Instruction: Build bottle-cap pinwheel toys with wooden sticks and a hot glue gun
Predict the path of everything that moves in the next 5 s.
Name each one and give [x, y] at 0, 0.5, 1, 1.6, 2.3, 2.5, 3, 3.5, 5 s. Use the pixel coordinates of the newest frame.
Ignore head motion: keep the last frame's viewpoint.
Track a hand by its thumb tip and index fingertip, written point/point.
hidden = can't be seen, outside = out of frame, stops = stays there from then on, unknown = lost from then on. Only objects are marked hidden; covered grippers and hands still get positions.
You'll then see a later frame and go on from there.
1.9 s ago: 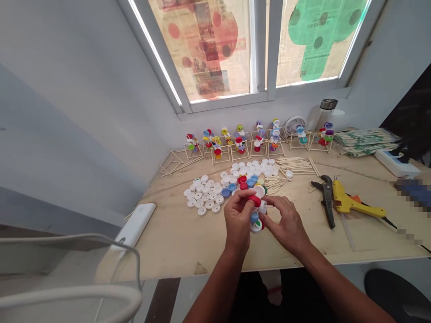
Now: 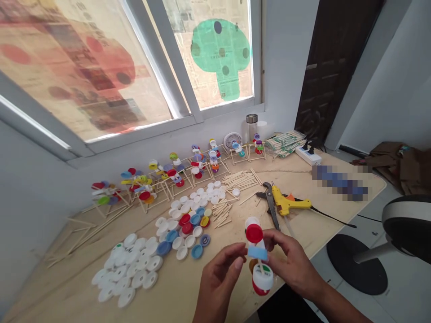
multicolored bottle-cap pinwheel: [257, 256] [237, 282] [220, 276] [215, 276] [210, 276] [206, 282] [193, 295] [192, 294] outside
long wooden stick: hidden hidden [255, 177] [256, 174] [231, 198] [217, 265] [211, 286] [209, 286] outside
left hand: [245, 259]/[246, 248] [239, 286]/[234, 263] [214, 273]/[217, 256] [203, 280]/[209, 257] [197, 274]/[204, 263] [194, 280]/[202, 266] [186, 293]/[196, 279] [193, 292]/[194, 286] outside
right hand: [259, 255]/[255, 245] [242, 280]/[239, 267] [263, 191]/[261, 189] [256, 176]/[258, 173] [235, 202]/[238, 204] [228, 258]/[232, 261] [221, 280]/[228, 284] [222, 282]/[229, 286] outside

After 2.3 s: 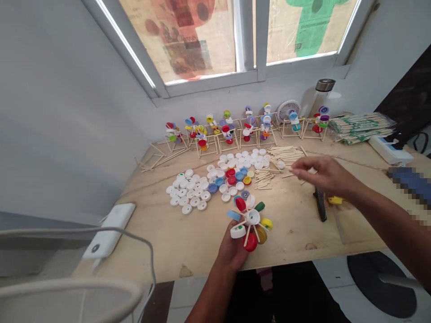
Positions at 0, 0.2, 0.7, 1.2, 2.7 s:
multicolored bottle-cap pinwheel: [251, 222] [247, 224] [242, 228] [241, 227] [249, 284]
long wooden stick: [288, 167] [269, 216] [263, 228] [262, 228] [269, 282]
left hand: [241, 216]/[247, 211] [239, 219]/[245, 212] [238, 224]/[244, 219] [243, 226]/[242, 223] [248, 285]/[253, 264]
right hand: [293, 171]/[293, 175] [281, 215]/[281, 219] [275, 229]/[275, 234] [275, 231]/[274, 236] [281, 286]/[279, 295]

